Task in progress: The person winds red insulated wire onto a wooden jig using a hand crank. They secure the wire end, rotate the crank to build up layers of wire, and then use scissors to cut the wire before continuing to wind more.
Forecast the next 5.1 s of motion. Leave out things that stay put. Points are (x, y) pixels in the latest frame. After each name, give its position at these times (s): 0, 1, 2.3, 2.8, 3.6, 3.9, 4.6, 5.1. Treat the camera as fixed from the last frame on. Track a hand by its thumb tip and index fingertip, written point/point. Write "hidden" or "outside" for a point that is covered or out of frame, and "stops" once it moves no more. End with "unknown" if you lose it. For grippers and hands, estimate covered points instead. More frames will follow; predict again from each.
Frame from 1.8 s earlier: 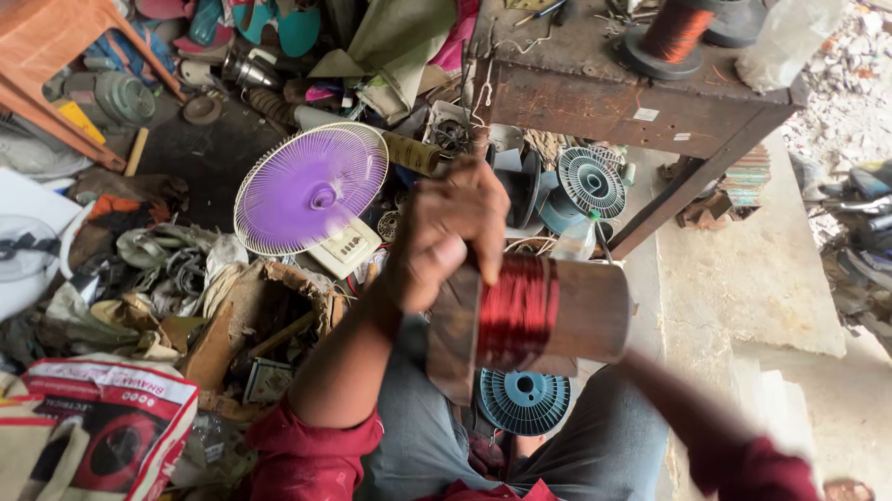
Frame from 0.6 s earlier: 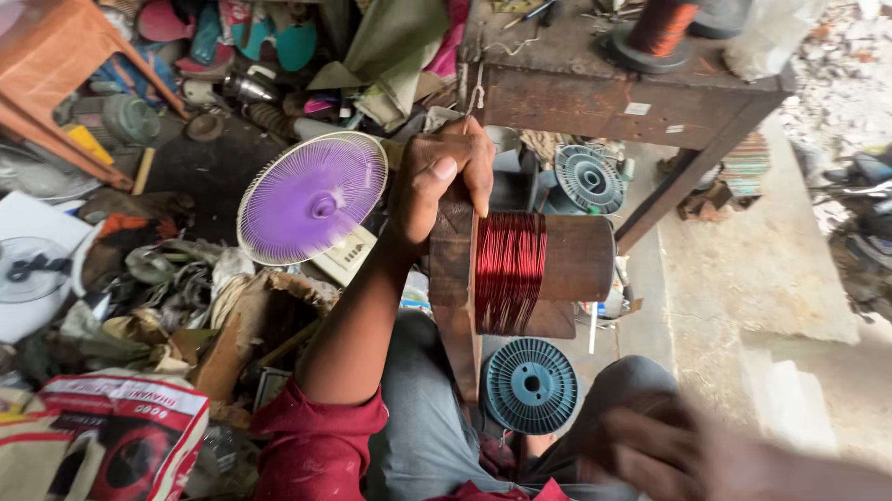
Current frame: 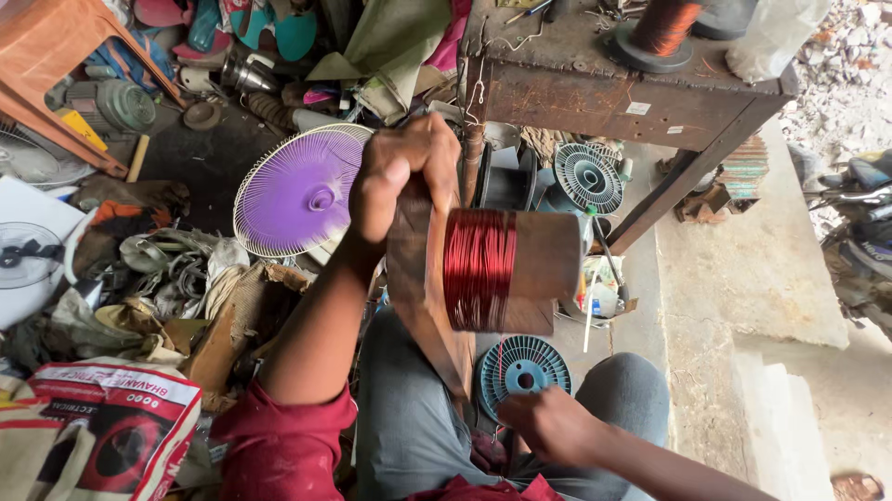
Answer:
wooden winding jig: (467, 278) (482, 272) (499, 321) (496, 279) (482, 270) (509, 289) (501, 281) (523, 332)
red insulated wire coil: (479, 267) (498, 264) (512, 312) (517, 266) (493, 253) (511, 275) (510, 272) (528, 317)
left hand: (403, 166)/(439, 206) (432, 154)/(459, 199) (451, 253)/(465, 276) (449, 160)/(476, 201) (421, 132)/(460, 180) (459, 177)/(477, 213) (444, 155)/(475, 205) (482, 254)/(491, 278)
right hand: (517, 428)/(511, 417) (565, 435)/(540, 419) (558, 285)/(544, 270) (585, 377)/(555, 366) (562, 443)/(542, 433) (609, 167)/(618, 162) (560, 435)/(546, 425) (612, 159)/(621, 160)

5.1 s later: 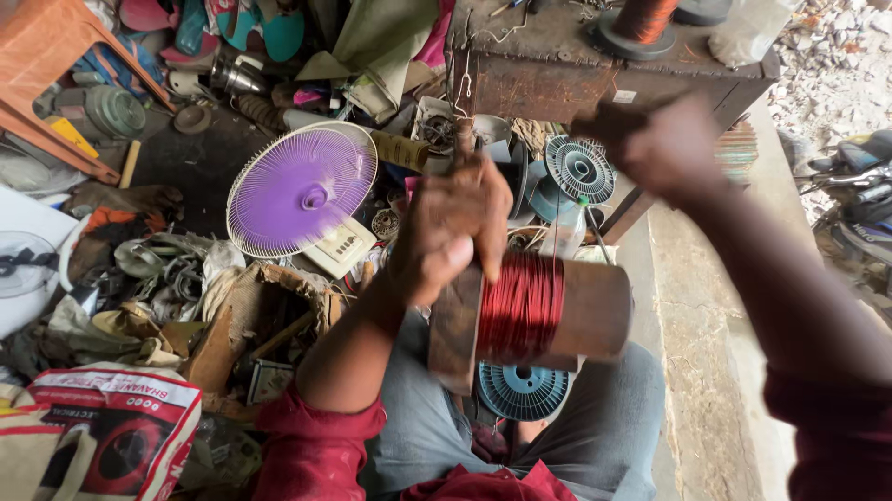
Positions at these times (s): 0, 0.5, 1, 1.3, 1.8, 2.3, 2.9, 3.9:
wooden winding jig: (509, 315) (473, 261) (489, 286) (454, 267) (485, 278) (460, 279) (486, 282) (486, 270)
red insulated wire coil: (521, 306) (489, 244) (503, 271) (476, 252) (500, 265) (482, 263) (502, 269) (497, 280)
left hand: (465, 239)/(477, 265) (414, 139)/(444, 178) (445, 184)/(460, 215) (391, 142)/(424, 184) (441, 175)/(455, 202) (406, 176)/(429, 201) (448, 201)/(458, 218) (435, 187)/(457, 220)
right hand: (599, 147)/(607, 148) (534, 463)/(541, 461) (567, 167)/(565, 165) (504, 400)/(494, 390) (596, 209)/(564, 188) (516, 422)/(504, 409) (558, 196)/(539, 183) (532, 305)/(522, 295)

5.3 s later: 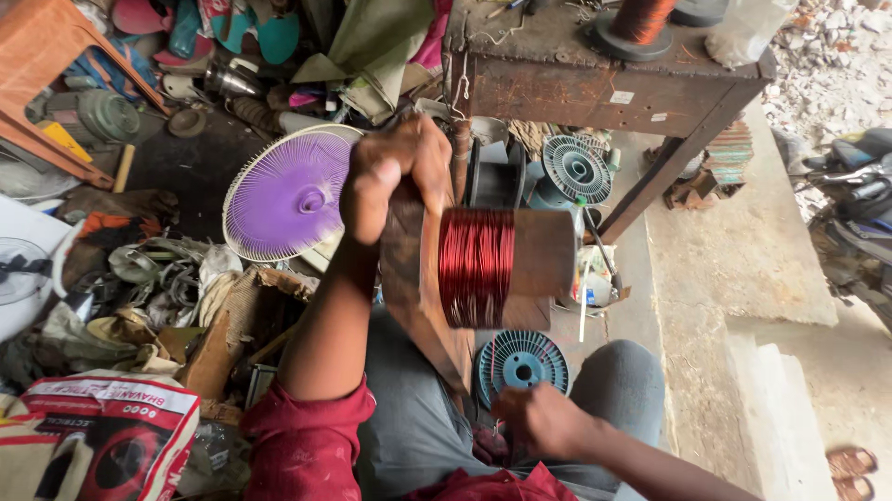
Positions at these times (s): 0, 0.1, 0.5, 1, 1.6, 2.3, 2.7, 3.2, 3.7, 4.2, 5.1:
wooden winding jig: (460, 278) (464, 271) (493, 301) (448, 264) (485, 328) (471, 275) (485, 300) (469, 270) (483, 321) (482, 283) (495, 282)
red insulated wire coil: (475, 266) (478, 256) (501, 287) (461, 244) (492, 307) (488, 255) (501, 281) (489, 252) (495, 303) (498, 257) (505, 256)
left hand: (388, 165)/(431, 204) (397, 149)/(438, 193) (437, 205)/(465, 231) (372, 136)/(417, 177) (421, 265)/(443, 282) (414, 142)/(446, 188) (430, 203)/(452, 231) (414, 138)/(447, 182) (427, 248)/(448, 267) (424, 143)/(457, 189) (446, 150)/(470, 191)
right hand: (519, 434)/(500, 414) (521, 457)/(520, 444) (583, 190)/(576, 175) (506, 413)/(496, 401) (577, 145)/(582, 137) (576, 438)/(568, 418) (545, 216)/(543, 216) (548, 428)/(540, 411) (553, 225)/(547, 217) (565, 446)/(562, 439) (559, 438)/(555, 428)

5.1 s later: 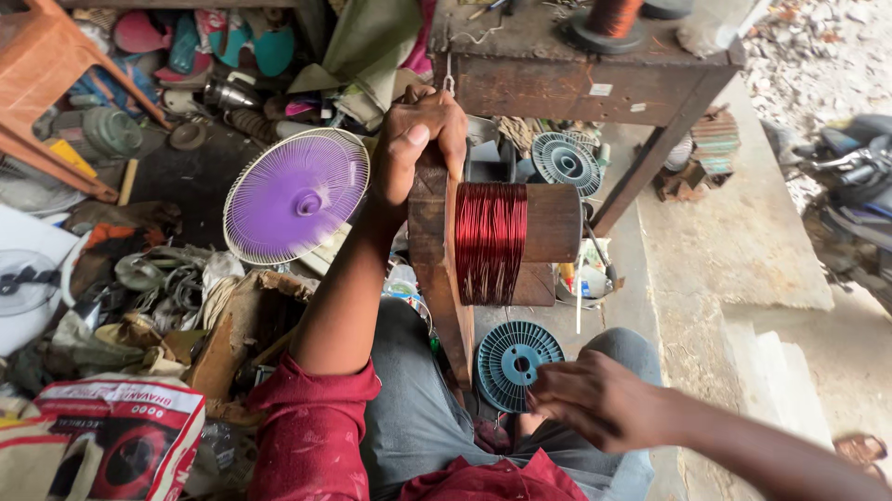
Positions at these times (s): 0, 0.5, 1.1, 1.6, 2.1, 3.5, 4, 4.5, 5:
wooden winding jig: (474, 255) (498, 288) (481, 254) (474, 293) (466, 256) (449, 277) (426, 255) (441, 237) (431, 233)
red insulated wire coil: (491, 241) (506, 275) (498, 237) (485, 275) (483, 237) (464, 260) (422, 232) (425, 205) (434, 209)
left hand: (420, 131)/(449, 173) (455, 202)/(470, 226) (435, 132)/(456, 163) (419, 205)/(440, 228) (414, 128)/(440, 164) (389, 167)/(417, 196) (343, 117)/(376, 160) (384, 60)/(404, 110) (392, 260)/(333, 194)
right hand: (548, 410)/(544, 401) (569, 157)/(570, 154) (549, 405)/(535, 389) (544, 211)/(540, 192) (529, 431)/(524, 418) (557, 146)/(538, 140) (501, 222)/(497, 217) (485, 218)/(472, 214) (495, 229)/(488, 224)

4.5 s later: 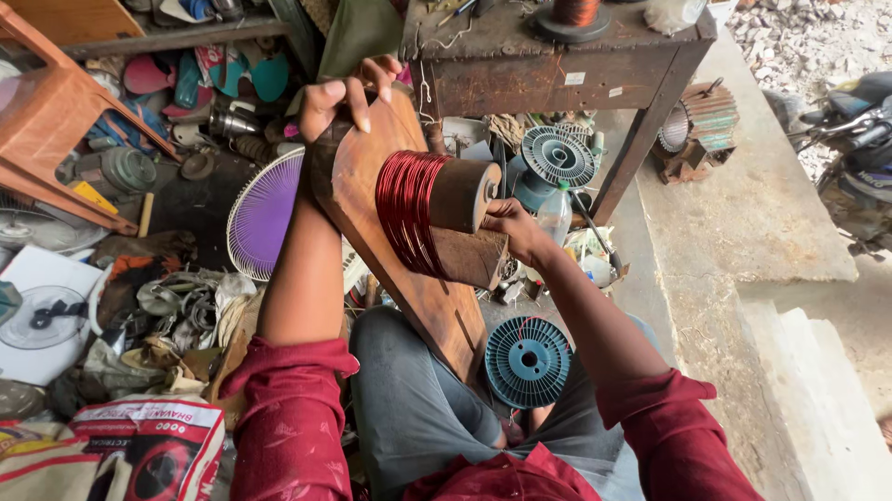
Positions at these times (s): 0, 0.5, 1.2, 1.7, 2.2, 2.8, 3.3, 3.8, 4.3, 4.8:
wooden winding jig: (415, 237) (421, 236) (415, 252) (404, 233) (387, 236) (382, 236) (384, 236) (383, 231) (336, 277) (308, 349)
red insulated wire coil: (410, 209) (421, 211) (413, 230) (400, 205) (381, 215) (378, 216) (382, 215) (383, 214) (328, 271) (250, 363)
left hand: (340, 74)/(366, 119) (364, 261)/(308, 204) (354, 264)/(334, 244) (334, 228)/(310, 209) (453, 255)/(441, 262) (452, 251)/(443, 256) (455, 254)/(450, 249) (454, 255)/(453, 250) (408, 288)/(408, 283) (264, 373)/(273, 362)
right hand: (470, 216)/(457, 213) (483, 226)/(475, 222) (491, 253)/(479, 247) (470, 261)/(466, 267) (456, 272)/(454, 269) (454, 277)/(452, 273) (464, 272)/(456, 276) (498, 249)/(484, 251) (445, 259)/(435, 266) (403, 281)/(432, 281)

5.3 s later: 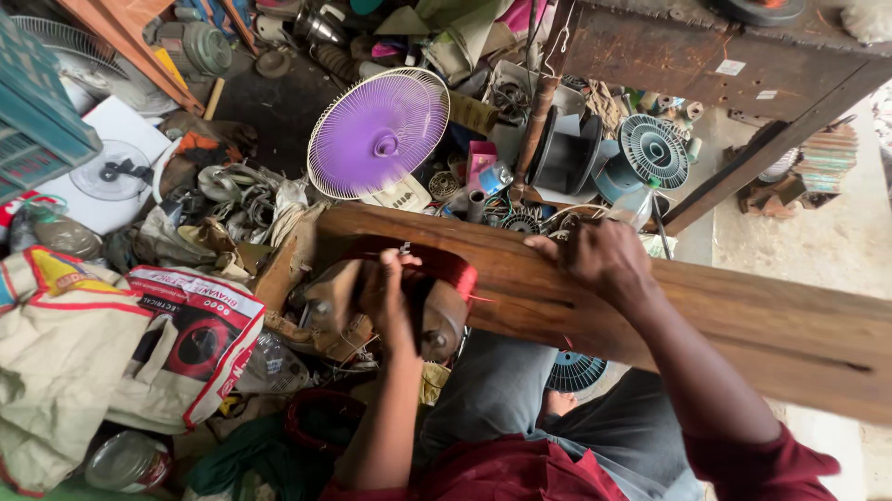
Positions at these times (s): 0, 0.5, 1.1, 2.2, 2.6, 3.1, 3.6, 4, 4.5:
wooden winding jig: (516, 295) (562, 322) (578, 355) (573, 348) (553, 347) (558, 347) (549, 348) (557, 349) (570, 355)
red insulated wire coil: (418, 267) (469, 270) (487, 321) (492, 316) (489, 316) (504, 317) (492, 319) (478, 322) (474, 323)
short thin tie wire: hidden hidden hidden hidden hidden hidden (330, 326) (448, 275) (502, 269)
left hand: (385, 252)/(400, 251) (469, 229)/(482, 228) (478, 294)/(486, 295) (474, 300)/(483, 293) (368, 399)/(411, 365) (354, 324)/(359, 342) (326, 304)/(335, 310) (447, 267)/(448, 266) (498, 260)/(499, 265)
right hand: (532, 239)/(592, 267) (590, 253)/(619, 280) (589, 294)/(601, 291) (508, 306)/(505, 300) (544, 298)/(515, 289) (527, 300)/(521, 299) (515, 306)/(511, 303) (498, 306)/(505, 305) (496, 306)/(504, 306)

